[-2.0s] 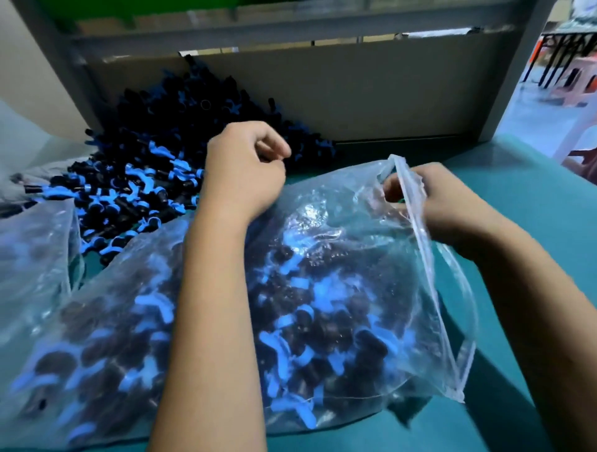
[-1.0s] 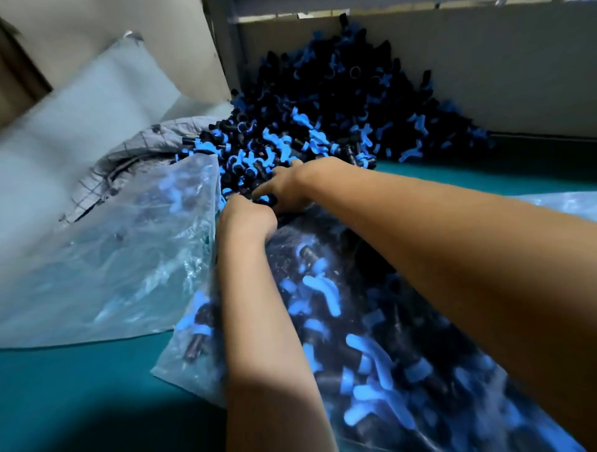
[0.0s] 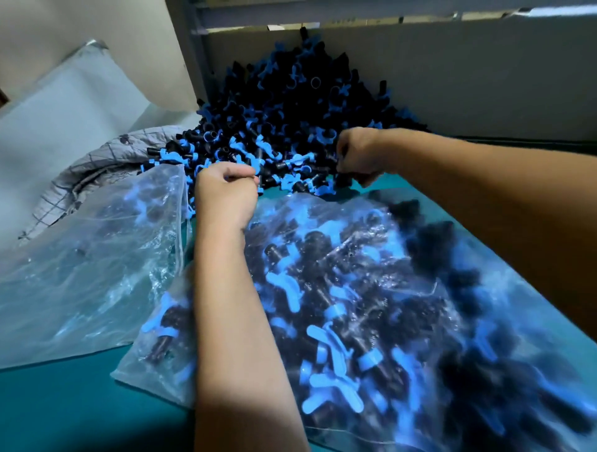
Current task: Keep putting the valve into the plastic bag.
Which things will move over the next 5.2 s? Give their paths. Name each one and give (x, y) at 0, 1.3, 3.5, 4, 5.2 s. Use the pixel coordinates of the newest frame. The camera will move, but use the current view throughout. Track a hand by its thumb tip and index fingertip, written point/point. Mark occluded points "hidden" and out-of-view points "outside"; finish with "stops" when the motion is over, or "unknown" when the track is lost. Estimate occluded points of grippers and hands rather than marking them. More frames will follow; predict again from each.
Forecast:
black valve with blue handle: (343, 172) (558, 190) hidden hidden hidden
left hand: (247, 188)/(257, 171) (516, 195)/(519, 187) (502, 155)/(553, 137) (282, 192)/(295, 196) (275, 190)/(296, 179)
right hand: (342, 167)/(342, 168) outside (518, 229)/(546, 236) (385, 166)/(388, 168) (386, 170)/(378, 166)

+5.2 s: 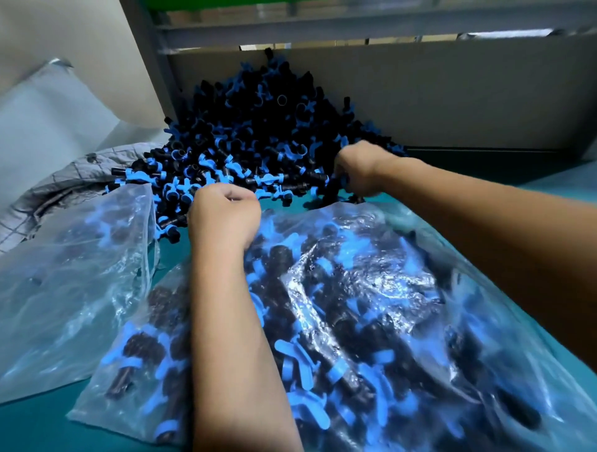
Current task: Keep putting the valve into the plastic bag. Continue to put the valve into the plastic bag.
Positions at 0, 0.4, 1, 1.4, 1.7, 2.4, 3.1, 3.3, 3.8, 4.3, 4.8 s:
clear zip bag full of valves: (317, 331) (317, 331) (317, 331) (317, 331) (317, 331) (317, 331) (330, 324) (332, 323) (330, 330) stops
black valve with blue handle: (336, 185) (435, 163) (470, 185) (459, 184) (474, 175) (529, 164) hidden hidden hidden hidden hidden
left hand: (240, 206)/(260, 195) (400, 138)/(400, 159) (465, 182)/(457, 179) (464, 179)/(445, 181) (466, 163)/(443, 171) (467, 215)/(545, 196) (494, 180)/(527, 169) (506, 184)/(544, 163) (384, 173)/(430, 146) (283, 171)/(300, 150) (260, 200)/(283, 193)
right hand: (351, 182)/(343, 178) (452, 189)/(466, 160) (484, 185)/(481, 177) (493, 185)/(490, 174) (507, 180)/(507, 169) (551, 174)/(531, 172) (466, 234)/(462, 243) (458, 233)/(456, 233) (479, 234)/(498, 249) (524, 207)/(533, 235) (330, 207)/(316, 200)

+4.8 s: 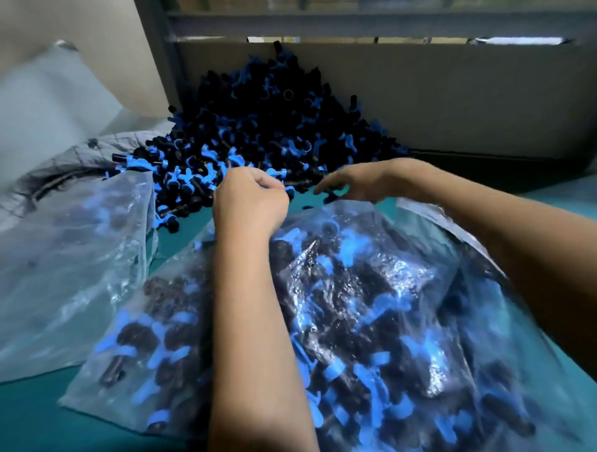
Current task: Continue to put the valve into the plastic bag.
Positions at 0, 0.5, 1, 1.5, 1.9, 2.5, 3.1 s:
black valve with blue handle: (331, 194) (355, 166) (544, 179) (476, 191) (471, 187) (489, 191) (482, 161)
left hand: (262, 194)/(286, 188) (290, 175)/(306, 168) (518, 171)/(508, 176) (459, 196)/(457, 192) (463, 199)/(462, 178) (470, 201)/(444, 179) (483, 157)/(458, 174)
right hand: (332, 205)/(318, 197) (346, 156)/(349, 149) (556, 173)/(542, 167) (515, 208)/(500, 194) (488, 214)/(490, 194) (532, 173)/(520, 183) (485, 204)/(504, 170)

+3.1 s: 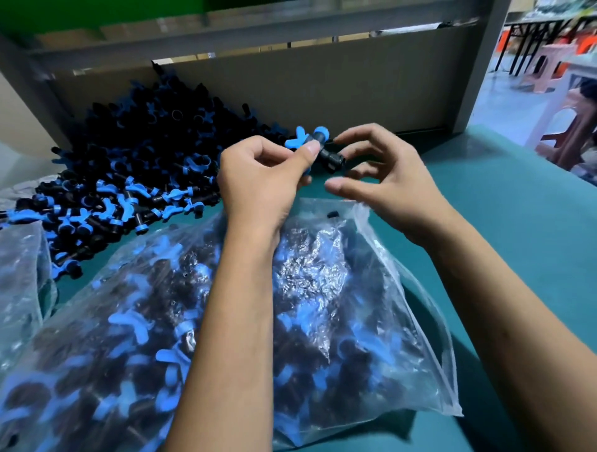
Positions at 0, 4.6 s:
clear zip bag full of valves: (233, 326) (200, 315)
left hand: (315, 147)/(299, 165) (269, 177)/(289, 171)
right hand: (328, 185)/(340, 154) (350, 166)/(339, 165)

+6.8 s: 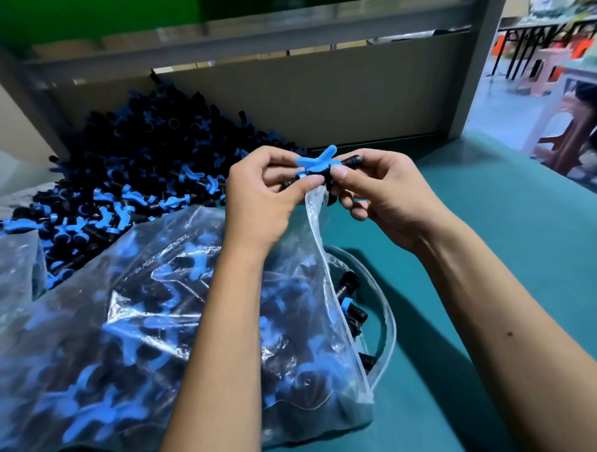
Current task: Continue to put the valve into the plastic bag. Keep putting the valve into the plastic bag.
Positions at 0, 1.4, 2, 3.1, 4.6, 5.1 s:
black valve with blue handle: (322, 171) (367, 163) hidden hidden hidden hidden
black valve with blue handle: hidden hidden hidden hidden (261, 209) (322, 173)
left hand: (316, 181)/(303, 165) (311, 206)/(326, 206) (340, 169)/(358, 159) (179, 202)/(193, 192) (208, 192)/(226, 183) (229, 186)/(244, 178)
right hand: (333, 172)/(330, 174) (375, 167)/(362, 185) (302, 268)/(295, 256) (229, 227)/(212, 204) (272, 223)/(259, 197) (322, 172)/(330, 167)

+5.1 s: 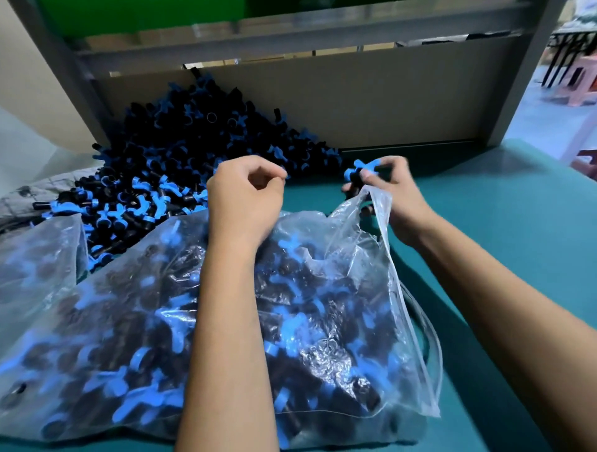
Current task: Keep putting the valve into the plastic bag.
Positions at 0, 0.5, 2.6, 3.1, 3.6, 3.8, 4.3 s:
clear zip bag full of valves: (229, 331) (229, 331) (251, 322) (244, 317) (216, 320) stops
black valve with blue handle: (362, 175) (390, 172) hidden hidden hidden hidden hidden
left hand: (274, 183)/(289, 176) (373, 181)/(367, 174) (382, 164)/(386, 169) (234, 188)/(255, 180) (230, 202)/(247, 195) (222, 204)/(238, 195) (225, 204)/(242, 196)
right hand: (362, 174)/(370, 170) (401, 172)/(403, 169) unknown

